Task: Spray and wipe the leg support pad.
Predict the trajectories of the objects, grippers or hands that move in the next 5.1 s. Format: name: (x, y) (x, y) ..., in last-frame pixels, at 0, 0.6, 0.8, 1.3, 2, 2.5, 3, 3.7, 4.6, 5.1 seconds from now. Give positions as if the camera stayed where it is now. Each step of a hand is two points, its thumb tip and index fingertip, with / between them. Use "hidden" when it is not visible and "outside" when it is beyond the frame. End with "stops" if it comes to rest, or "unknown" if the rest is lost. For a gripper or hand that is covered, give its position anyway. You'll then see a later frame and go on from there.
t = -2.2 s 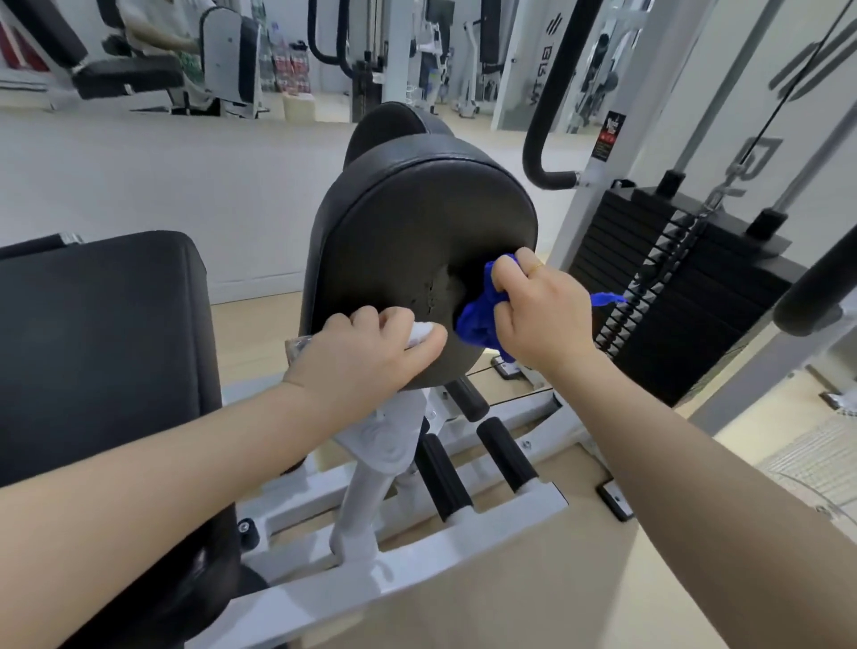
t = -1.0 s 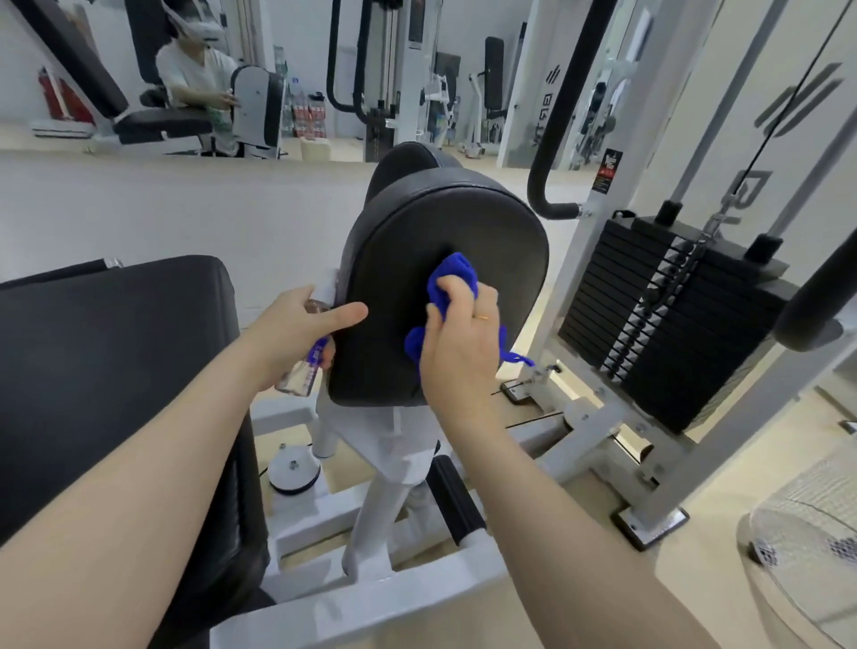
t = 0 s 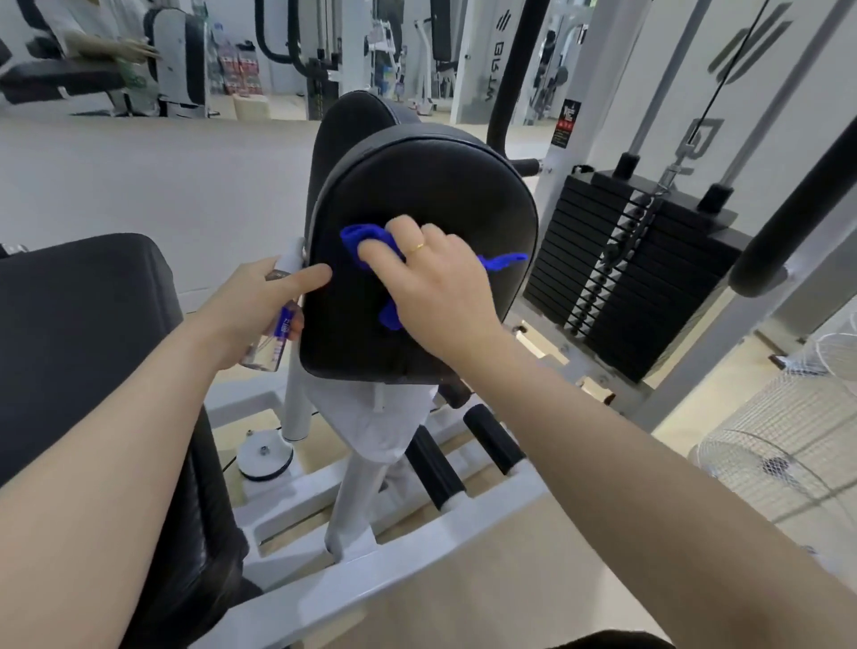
blue cleaning cloth: (375, 254) (426, 202) (354, 255) (407, 270) (509, 323) (501, 258) (521, 312) (479, 298) (466, 359) (469, 364)
small clear spray bottle: (276, 321) (278, 323) (279, 320) (279, 323) (284, 317) (324, 295) stops
black leg support pad: (418, 254) (413, 255) (417, 251) (404, 255) (415, 258) (459, 276) (449, 273) (455, 272) (462, 266) (466, 264)
left hand: (329, 262)/(314, 291) (329, 261)/(313, 289) (331, 261)/(314, 287) (312, 245)/(315, 283) (324, 243)/(321, 275) (383, 237)/(364, 284) (367, 238)/(368, 269) (363, 228)/(358, 268) (370, 231)/(356, 280) (373, 240)/(376, 259)
right hand: (398, 255)/(383, 245) (434, 216)/(431, 200) (380, 264)/(363, 255) (419, 170)/(412, 154) (511, 240)/(513, 243) (499, 262)/(490, 252) (419, 272)/(411, 276) (383, 236)/(379, 249) (364, 341)/(365, 347) (376, 357)/(377, 364)

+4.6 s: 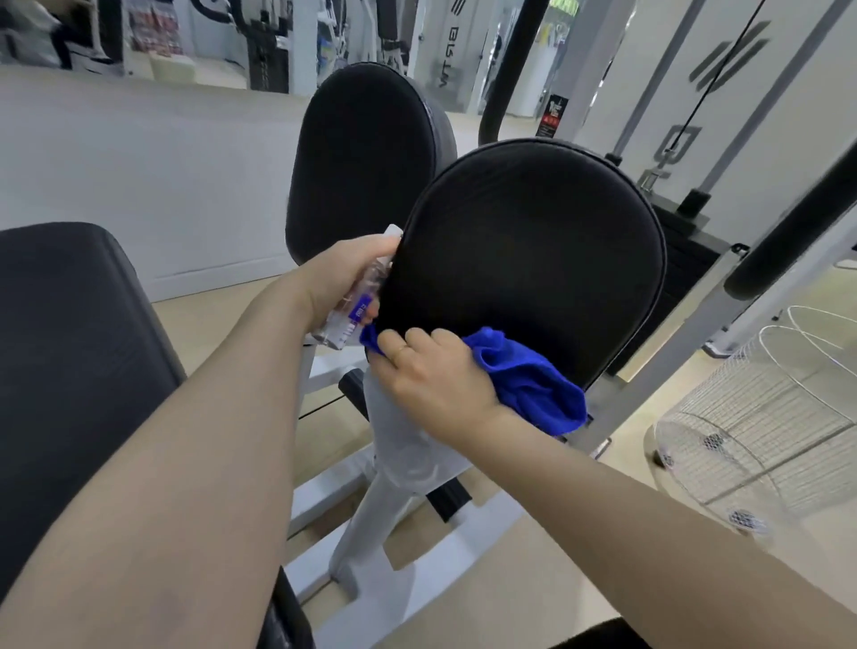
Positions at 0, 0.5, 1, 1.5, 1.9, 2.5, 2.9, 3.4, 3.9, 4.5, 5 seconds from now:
blue cleaning cloth: (516, 375) (517, 380) (568, 371) (501, 348) (575, 404) (530, 285) (563, 455) (635, 358) (589, 301) (663, 220) (613, 178)
small clear spray bottle: (355, 300) (349, 302) (348, 302) (343, 304) (335, 302) (343, 301) (342, 304) (340, 305) (348, 304) (352, 308) (419, 288)
black leg support pad: (516, 274) (515, 270) (505, 277) (496, 274) (486, 273) (501, 283) (492, 272) (492, 275) (501, 278) (499, 299) (521, 350)
left hand: (409, 233)/(394, 289) (410, 243)/(411, 264) (409, 246)/(404, 267) (403, 243)/(395, 268) (397, 241)/(391, 264) (376, 231)/(376, 280) (377, 241)/(378, 287) (368, 240)/(368, 285) (380, 237)/(382, 287) (398, 251)/(394, 284) (439, 213)/(437, 261)
right hand: (402, 358)/(394, 362) (414, 376)/(407, 381) (472, 349)/(456, 355) (519, 350)/(509, 357) (499, 381)/(482, 378) (417, 216)/(405, 230) (468, 447)/(461, 451) (543, 312)/(515, 304) (490, 265)/(470, 287) (558, 136)/(545, 134) (505, 146)/(492, 160)

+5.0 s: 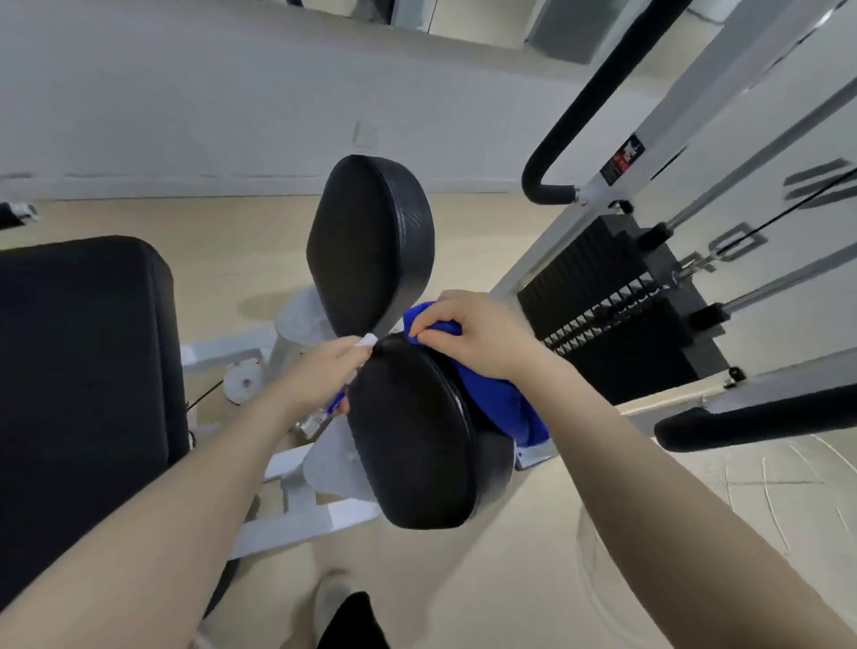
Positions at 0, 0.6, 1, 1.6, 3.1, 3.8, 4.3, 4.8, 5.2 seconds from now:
blue cleaning cloth: (489, 388) (444, 347) (381, 286) (387, 253) (305, 263) (338, 254) (302, 246) (341, 218) (326, 244)
small clear spray bottle: (332, 399) (325, 276) (312, 267) (298, 256) (224, 209) (220, 207) (219, 216) (217, 220) (215, 221)
black leg support pad: (426, 431) (395, 291) stops
black leg support pad: (370, 245) (370, 245) (355, 226) (350, 223) (327, 202) (328, 202) (323, 193) (318, 189) (313, 194)
left hand: (372, 339)/(363, 370) (343, 279)/(345, 241) (336, 260)/(337, 223) (308, 266)/(303, 228) (261, 201)/(256, 173) (252, 206)/(252, 162) (246, 213)/(251, 168) (246, 212)/(246, 170) (247, 211)/(238, 170)
right hand: (418, 330)/(407, 334) (393, 277)/(381, 280) (366, 213)/(364, 211) (387, 241)/(384, 226) (345, 246)/(352, 226) (387, 233)/(399, 228) (351, 226)/(348, 221) (365, 210)/(366, 198) (342, 243)/(340, 231)

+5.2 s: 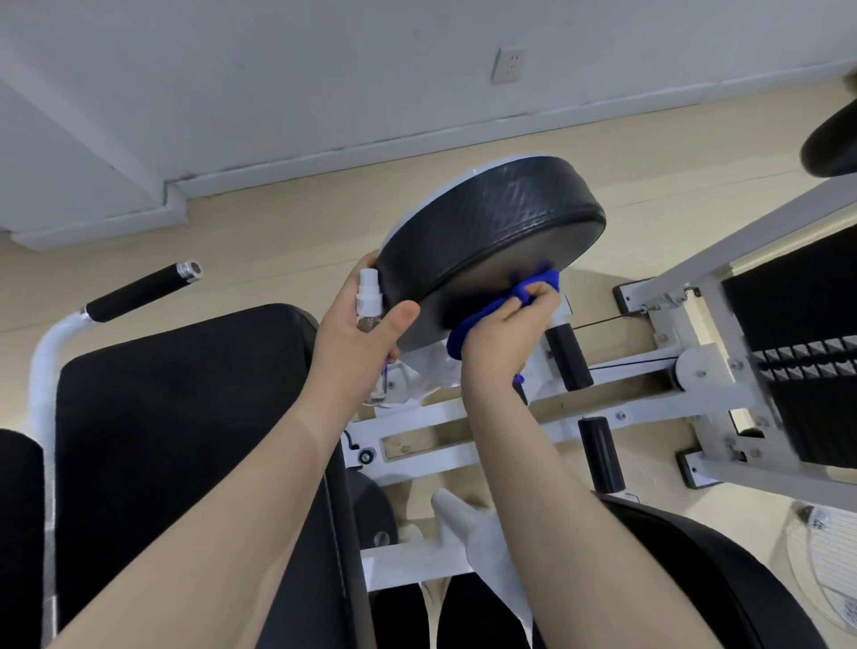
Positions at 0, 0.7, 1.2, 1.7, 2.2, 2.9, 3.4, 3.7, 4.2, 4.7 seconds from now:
blue cleaning cloth: (498, 308) (487, 315) (404, 360) (501, 307) (509, 303) (461, 372) (498, 320) (440, 369) (474, 346) (537, 248)
small clear spray bottle: (371, 325) (364, 323) (375, 294) (370, 303) (370, 310) (370, 323) (371, 327) (368, 334) (372, 319) (369, 326)
black leg support pad: (485, 248) (483, 251) (497, 247) (495, 251) (497, 242) (475, 252) (471, 249) (459, 251) (476, 252) (464, 247)
left hand: (407, 299)/(395, 250) (382, 304)/(387, 257) (400, 275)/(420, 249) (389, 287)/(391, 243) (422, 313)/(382, 237) (422, 324)/(391, 264) (425, 328)/(398, 279) (422, 335)/(393, 291) (425, 323)/(397, 263) (422, 330)/(397, 269)
right hand: (519, 305)/(518, 291) (465, 326)/(470, 300) (422, 349)/(421, 329) (524, 291)/(541, 271) (551, 294)/(563, 268) (502, 329)/(499, 318) (545, 299)/(542, 278) (475, 342)/(479, 348) (506, 317)/(508, 310) (515, 275)/(512, 219)

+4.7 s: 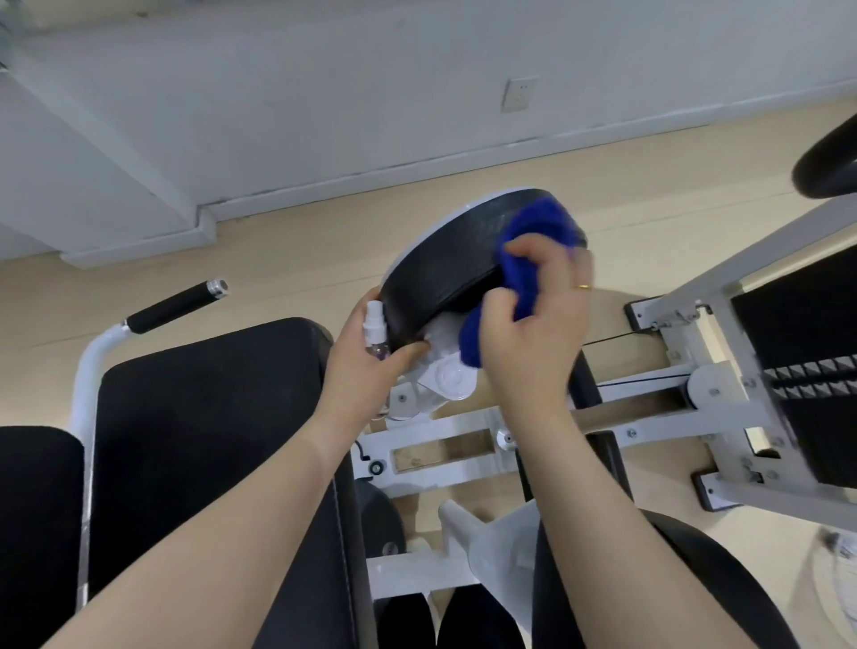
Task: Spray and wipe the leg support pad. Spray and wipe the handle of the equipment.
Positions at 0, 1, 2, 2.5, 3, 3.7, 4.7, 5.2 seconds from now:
blue cleaning cloth: (522, 268) (587, 310) (499, 327) (564, 374) outside hidden hidden hidden
small clear spray bottle: (376, 337) (379, 324) (391, 366) (511, 440) (846, 608) hidden hidden hidden
black leg support pad: (471, 265) (478, 279) (570, 310) (560, 338) (513, 308) stops
left hand: (425, 341)/(402, 286) (418, 325)/(402, 285) (410, 329)/(393, 260) (541, 423)/(570, 350) outside unknown
right hand: (503, 291)/(499, 242) (611, 270)/(578, 247) (526, 335)/(502, 289) (604, 359)/(568, 308) outside unknown

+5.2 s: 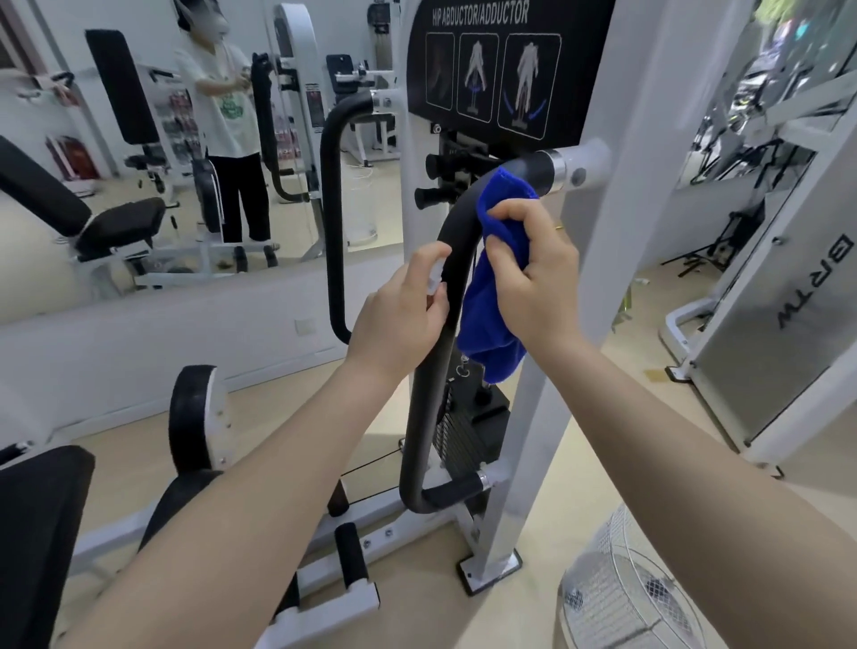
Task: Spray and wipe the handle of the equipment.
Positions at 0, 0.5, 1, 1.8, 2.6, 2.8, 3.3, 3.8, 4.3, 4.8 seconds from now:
blue cleaning cloth: (490, 288) (487, 210) (462, 184) (472, 198) (452, 251) (420, 365) (415, 426) (455, 510) (424, 485) (399, 505)
small clear spray bottle: (434, 281) (398, 300) (379, 320) (408, 319) (380, 351) (382, 367) (386, 467) (393, 490) (392, 492) (366, 511)
left hand: (442, 282)/(442, 243) (411, 294)/(395, 252) (404, 315)/(401, 291) (426, 321)/(418, 280) (399, 348)/(391, 319) (401, 364)/(395, 321) (389, 462)/(396, 430) (401, 488)/(401, 464) (399, 493)/(389, 456) (375, 511)/(365, 476)
right hand: (497, 240)/(490, 218) (485, 186)/(482, 169) (475, 206)/(470, 200) (483, 218)/(471, 211) (430, 268)/(452, 287) (443, 385)/(436, 376) (442, 451)/(420, 431) (446, 487)/(438, 480) (437, 494)/(416, 484) (426, 517)/(421, 519)

